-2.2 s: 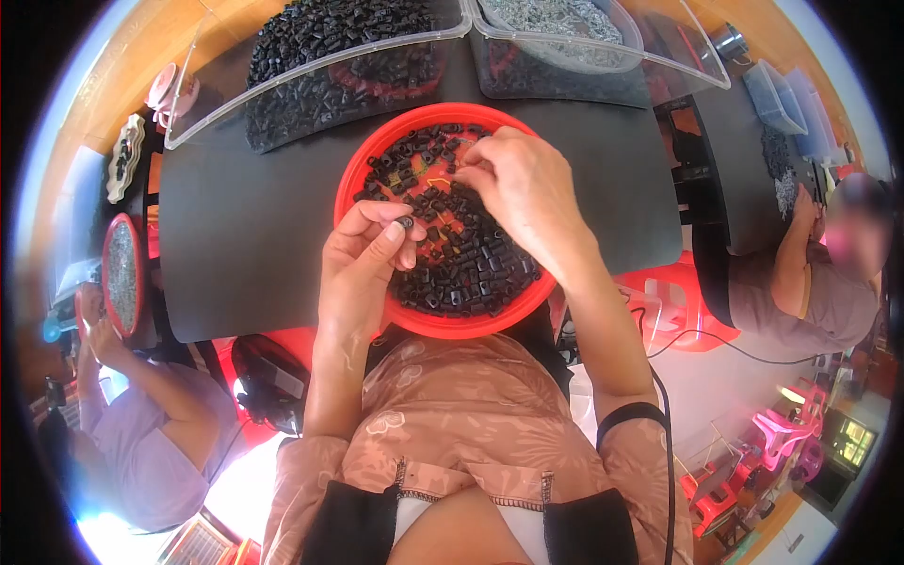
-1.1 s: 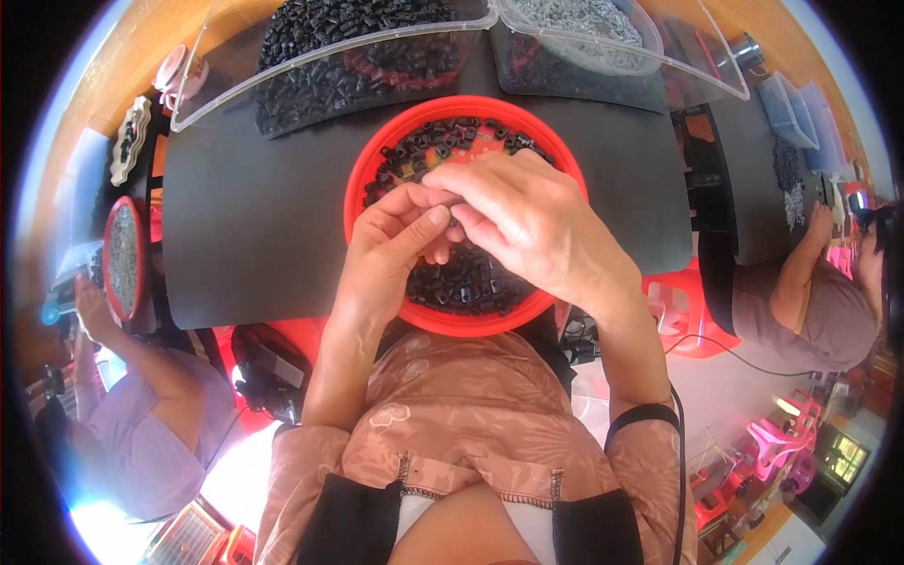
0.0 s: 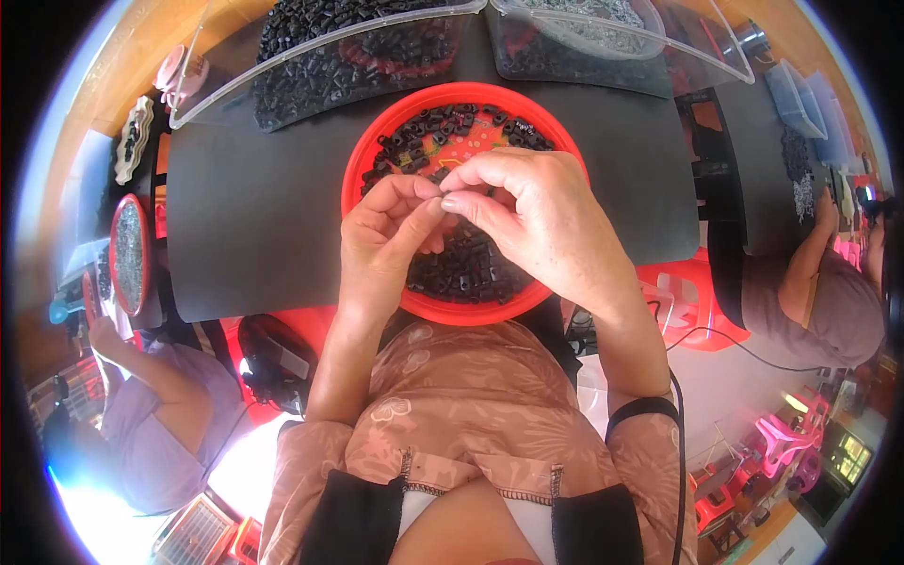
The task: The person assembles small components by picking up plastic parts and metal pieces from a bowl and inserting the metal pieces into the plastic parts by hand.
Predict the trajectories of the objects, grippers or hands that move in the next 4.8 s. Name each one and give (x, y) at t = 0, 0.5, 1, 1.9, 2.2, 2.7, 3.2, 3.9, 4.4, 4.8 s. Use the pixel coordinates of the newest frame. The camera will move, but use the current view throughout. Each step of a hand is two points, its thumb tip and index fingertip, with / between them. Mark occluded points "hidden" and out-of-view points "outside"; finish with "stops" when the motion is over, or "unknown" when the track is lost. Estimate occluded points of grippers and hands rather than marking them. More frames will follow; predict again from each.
black plastic barrel housing: (438, 199) (439, 201) (445, 213) (457, 218) (462, 216) (481, 255) hidden hidden hidden hidden
small black plastic plunger: (445, 195) (451, 198) (455, 209) (463, 214) (468, 214) hidden hidden hidden hidden hidden
small metal spring: hidden hidden hidden hidden hidden hidden (523, 123) (482, 146) (474, 162) (477, 171)
left hand: (436, 203)/(437, 192) (434, 209)/(430, 195) (441, 218)/(436, 208) (450, 223)/(449, 217) (454, 222)/(454, 218) (472, 259)/(472, 250) (289, 12)/outside (448, 181)/(451, 168) (450, 186)/(450, 175) (459, 185)/(464, 176)
right hand: (461, 202)/(461, 189) (462, 198)/(456, 192) (468, 215)/(465, 209) (469, 222)/(467, 221) (476, 221)/(473, 223) (487, 261)/(492, 259) (540, 118)/(540, 112) (497, 154)/(503, 143) (486, 173)/(496, 166) (488, 182)/(493, 181)

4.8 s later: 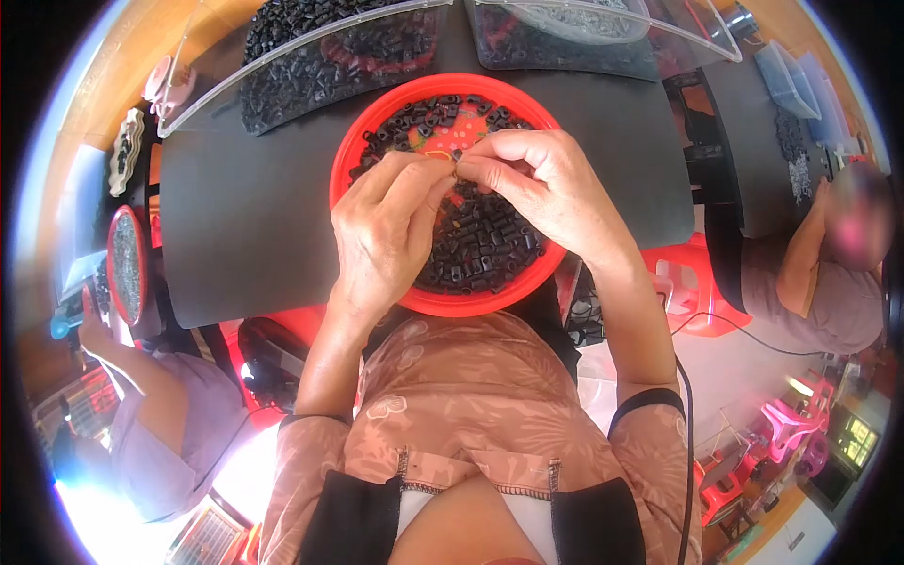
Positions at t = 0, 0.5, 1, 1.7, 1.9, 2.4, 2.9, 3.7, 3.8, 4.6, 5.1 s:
small metal spring: (458, 161) (512, 132) (524, 158) (517, 166) (517, 167) (480, 177) (460, 195) (438, 177) (436, 179) hidden hidden
black plastic barrel housing: hidden hidden hidden hidden hidden (464, 179) (442, 178) (425, 180) (427, 180) (402, 218) (386, 244)
left hand: (439, 175)/(444, 167) (434, 141)/(433, 128) (435, 165)/(439, 153) (459, 164)/(475, 139) (458, 175)/(467, 155) (451, 191)/(454, 176) (432, 182)/(438, 168) (417, 171)/(422, 156) (418, 183)/(420, 173) (427, 300)/(437, 286) (372, 245)/(386, 234)
right hand: (470, 171)/(475, 170) (526, 138)/(529, 125) (537, 163)/(538, 152) (531, 173)/(531, 159) (529, 172)/(529, 159) (494, 183)/(495, 172) (475, 201)/(474, 188) (461, 179)/(456, 164) (460, 184)/(455, 168) (439, 310)/(443, 286) (452, 167)/(451, 160)

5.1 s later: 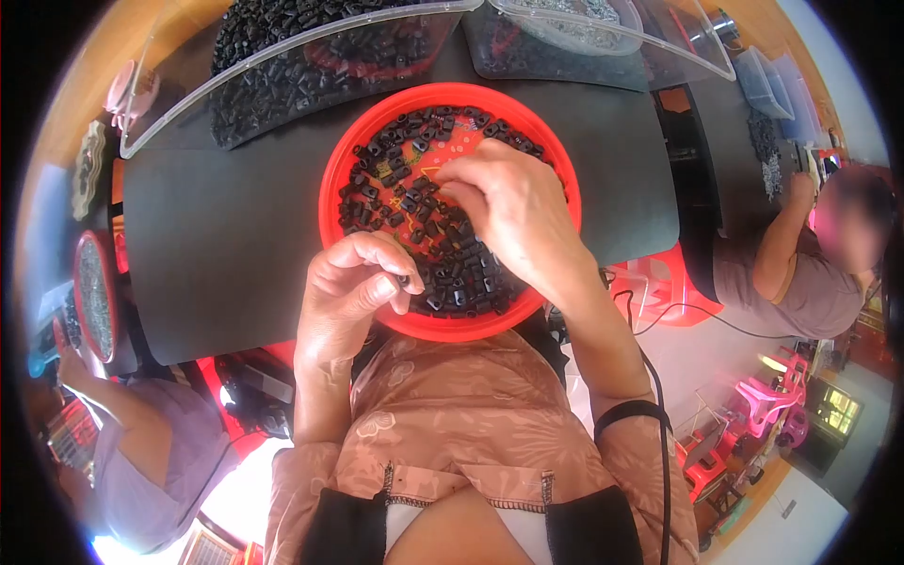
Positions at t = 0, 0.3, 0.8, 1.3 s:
left hand: (390, 284)/(400, 268) (386, 275)/(393, 262) (409, 239)/(411, 216) (409, 247)/(408, 211)
right hand: (456, 187)/(454, 179) (444, 195)/(448, 183) (468, 271)/(483, 254) (485, 296)/(498, 273)

